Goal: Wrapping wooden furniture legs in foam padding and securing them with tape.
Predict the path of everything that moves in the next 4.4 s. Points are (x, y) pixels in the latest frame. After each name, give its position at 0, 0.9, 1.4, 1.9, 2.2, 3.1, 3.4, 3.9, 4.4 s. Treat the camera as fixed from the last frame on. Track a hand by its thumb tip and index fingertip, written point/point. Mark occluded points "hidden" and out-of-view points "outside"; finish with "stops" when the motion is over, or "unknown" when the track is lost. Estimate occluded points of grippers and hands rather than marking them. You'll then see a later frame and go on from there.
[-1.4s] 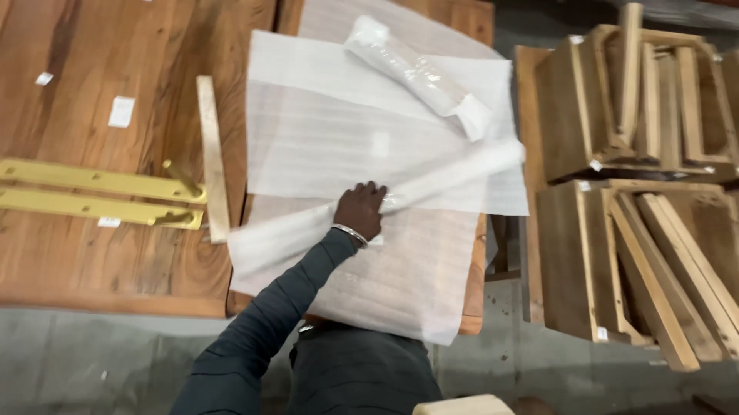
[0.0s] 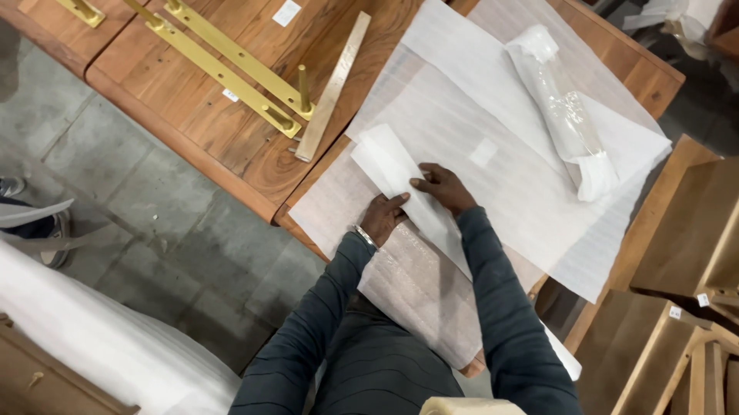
white foam-wrapped furniture leg: (456, 248) (480, 274) (471, 271) (459, 236) (456, 254) (437, 235) (444, 240) (451, 239) (441, 238)
roll of clear packing tape: (471, 408) (471, 408) (432, 334) (395, 201) (384, 161) (383, 167) (378, 140) (475, 239) (515, 261)
left hand: (405, 194)/(409, 189) (399, 188)/(396, 183) (422, 241)/(416, 202) (415, 226)/(419, 186) (409, 254)/(418, 226) (398, 211)/(395, 163) (401, 222)/(404, 170) (423, 253)/(432, 199) (464, 251)/(470, 230)
right hand: (414, 179)/(420, 166) (414, 192)/(412, 178) (515, 292)/(513, 273) unknown

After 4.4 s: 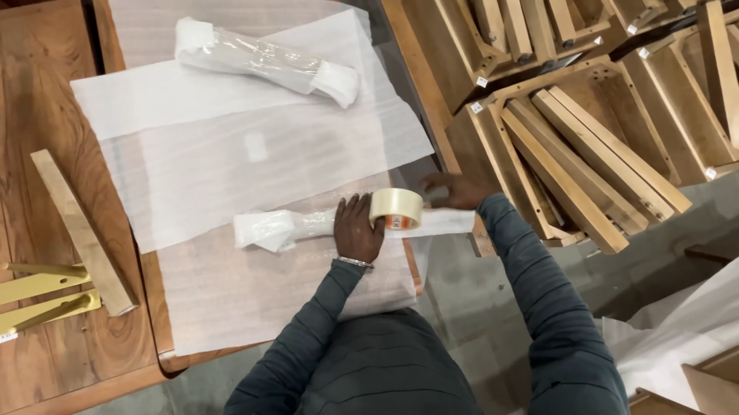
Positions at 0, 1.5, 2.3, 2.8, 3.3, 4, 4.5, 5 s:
white foam-wrapped furniture leg: (358, 224) (348, 218) (332, 214) (332, 213) (331, 218) (329, 230) (328, 221) (325, 218)
roll of clear packing tape: (396, 209) (388, 200) (391, 196) (388, 195) (395, 202) (439, 218) stops
left hand: (382, 215)/(371, 196) (379, 206)/(371, 196) (380, 202)/(371, 192) (386, 226)/(368, 211) (415, 261)/(410, 222) (432, 244)/(422, 236) (376, 209)/(358, 184) (414, 214)/(419, 199)
right hand: (425, 198)/(424, 181) (424, 216)/(429, 208) (419, 208)/(409, 181) (397, 193)/(387, 171) (399, 196)/(384, 190) (427, 211)/(428, 207) (424, 215)/(428, 211) (427, 213)/(431, 194)

